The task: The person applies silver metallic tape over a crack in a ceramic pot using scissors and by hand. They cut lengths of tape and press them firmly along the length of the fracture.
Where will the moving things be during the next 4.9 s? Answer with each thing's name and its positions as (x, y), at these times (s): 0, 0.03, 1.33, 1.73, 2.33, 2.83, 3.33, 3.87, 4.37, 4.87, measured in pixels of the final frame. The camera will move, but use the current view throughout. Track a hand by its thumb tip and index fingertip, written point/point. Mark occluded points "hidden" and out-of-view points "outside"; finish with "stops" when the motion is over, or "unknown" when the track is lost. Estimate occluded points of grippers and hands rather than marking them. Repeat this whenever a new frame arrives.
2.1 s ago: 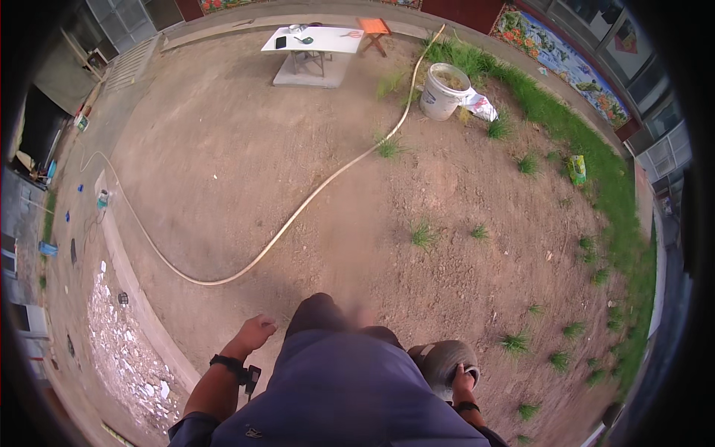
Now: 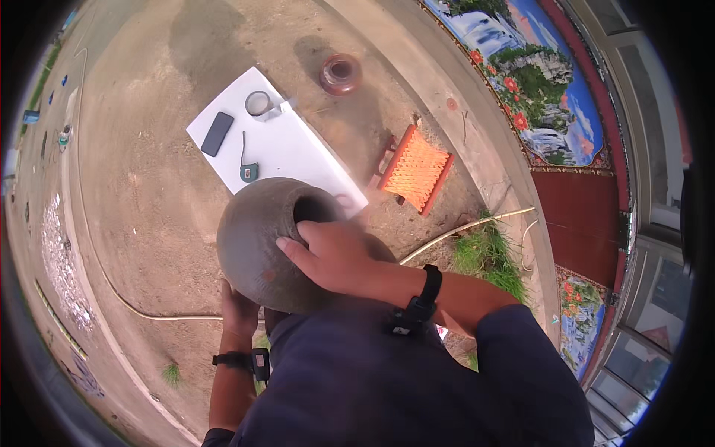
large gray-green ceramic pot: (279, 242) (283, 245) (342, 273) (327, 282) (332, 279) (321, 225) (307, 171) (302, 175) stops
strip of silver foil tape: hidden hidden hidden hidden hidden (328, 266) (313, 180) (311, 177) (306, 173) (300, 179)
left hand: (227, 272)/(249, 259) (231, 276)/(252, 262) (315, 323)/(325, 301) (304, 331)/(314, 307) (316, 333)/(332, 310) (306, 292)/(319, 277) (306, 239)/(325, 233) (308, 234)/(321, 231) (306, 233)/(313, 231) (306, 240)/(311, 234)
right hand: (284, 240)/(313, 248) (286, 241)/(316, 247) (356, 275)/(378, 263) (333, 289)/(359, 275) (322, 277)/(346, 262) (313, 180)/(329, 184) (289, 115)/(296, 127) (284, 113)/(287, 127) (279, 110)/(278, 123) (272, 109)/(270, 125)

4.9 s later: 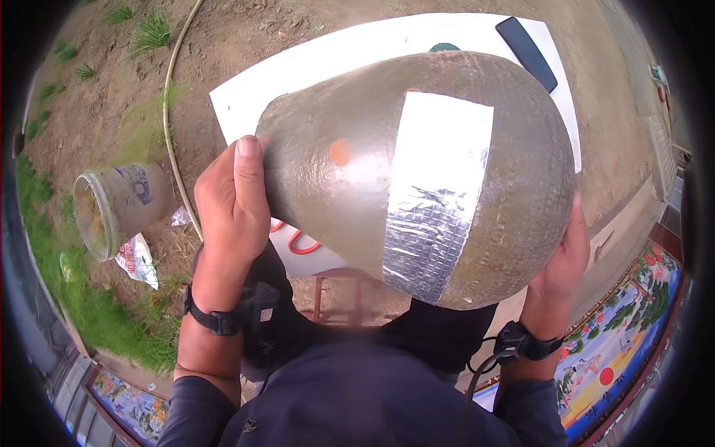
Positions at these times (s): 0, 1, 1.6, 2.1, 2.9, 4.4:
large gray-green ceramic pot: (422, 177) (428, 128) (435, 125) (427, 131) (427, 152) (430, 170)
strip of silver foil tape: (436, 192) (432, 210) (432, 210) (432, 210) (432, 210) (423, 232)
red-handled scissors: (295, 237) (305, 224) (268, 192) (274, 180) (280, 262) (280, 262)
left hand: (244, 137)/(265, 146) (302, 213)/(287, 195) (273, 187)/(254, 176) (271, 158)/(252, 154) (358, 86)/(362, 68) (392, 117)/(388, 122)
right hand: (577, 194)/(546, 165) (575, 125)/(549, 104) (573, 117)/(544, 97) (573, 120)/(545, 103) (565, 117)/(536, 106) (562, 135)/(531, 123)

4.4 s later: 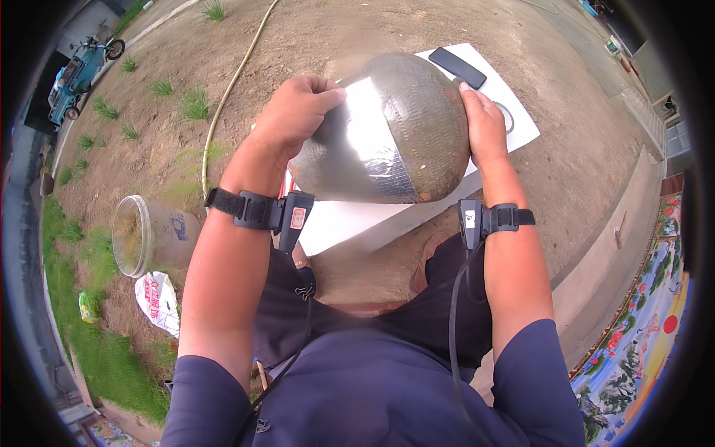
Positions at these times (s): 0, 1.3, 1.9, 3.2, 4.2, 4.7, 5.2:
strip of silver foil tape: (377, 142) (373, 140) (373, 137) (369, 141) (376, 146) (378, 153) (382, 160)
left hand: (344, 89)/(345, 96) (334, 92)/(325, 78) (328, 88)/(314, 67) (325, 101)/(320, 83) (350, 107)/(348, 106) (355, 128)/(358, 124) (366, 182)/(382, 172)

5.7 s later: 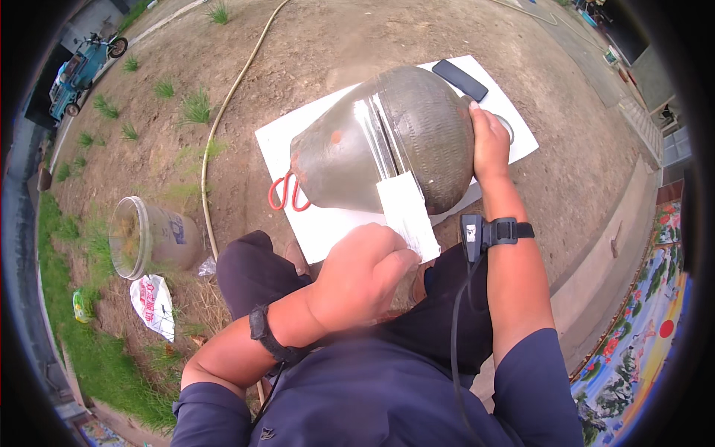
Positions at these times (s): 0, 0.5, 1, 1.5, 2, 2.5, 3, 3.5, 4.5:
large gray-green ceramic pot: (385, 141) (385, 136) (384, 131) (408, 129) (423, 123) (427, 122) (433, 126) (451, 136) (456, 146)
strip of silver foil tape: (407, 216) (410, 258) (350, 262) (103, 265) (169, 348) (180, 394) (201, 321) (205, 232) (213, 220)
left hand: (394, 268)/(416, 251) (393, 322)/(406, 314) (287, 258)/(288, 256) (92, 276)/(89, 274) (145, 342)/(148, 352) (159, 389)/(159, 393) (177, 315)/(174, 307) (196, 247)/(193, 236) (204, 208)/(199, 199)
right hand: (476, 101)/(466, 112) (474, 96)/(465, 109) (473, 91)/(462, 100) (488, 91)/(476, 93) (499, 93)/(486, 96) (501, 93)/(487, 96) (508, 100)/(494, 99) (523, 115)/(510, 110) (532, 128)/(519, 121)

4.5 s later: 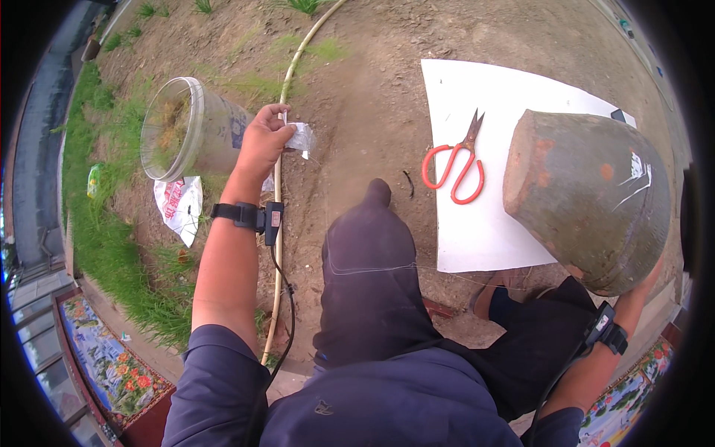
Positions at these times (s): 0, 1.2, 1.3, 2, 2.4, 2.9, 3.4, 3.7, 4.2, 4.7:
large gray-green ceramic pot: (590, 196) (606, 202) (606, 203) (604, 194) (577, 164) (569, 168) stops
strip of silver foil tape: (298, 137) (232, 225) (227, 221) (228, 174) stops
left hand: (295, 122)/(290, 106) (226, 225)/(221, 220) (222, 218)/(218, 214) (213, 203)/(215, 198) (231, 218)/(235, 217) (352, 276)/(342, 279) (350, 284)/(350, 280) (350, 274)/(347, 271) (284, 278)/(294, 262) unknown
right hand: (653, 238)/(647, 221) (659, 266)/(653, 252) (659, 268)/(653, 253) (657, 245)/(650, 232) (654, 194)/(641, 179) (655, 190)/(641, 172) stops

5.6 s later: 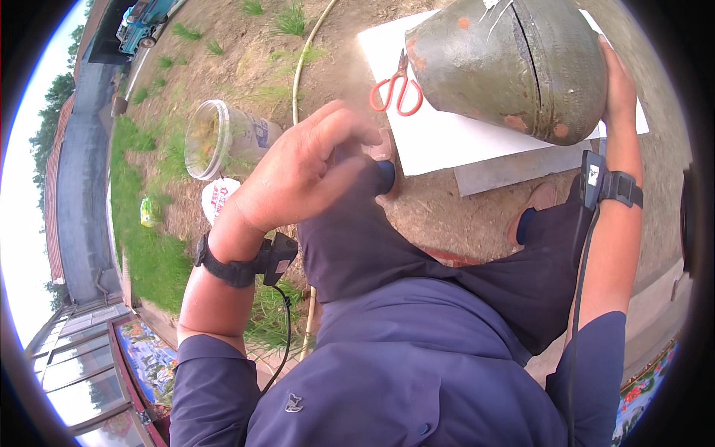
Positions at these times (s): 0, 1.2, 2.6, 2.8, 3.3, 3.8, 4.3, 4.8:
left hand: (353, 156)/(365, 142) (386, 176)/(392, 167) (369, 136)/(357, 156) (384, 167)/(371, 168) (362, 152)/(355, 148) (387, 176)/(390, 168) (354, 150)/(356, 147) (346, 174)/(346, 174)

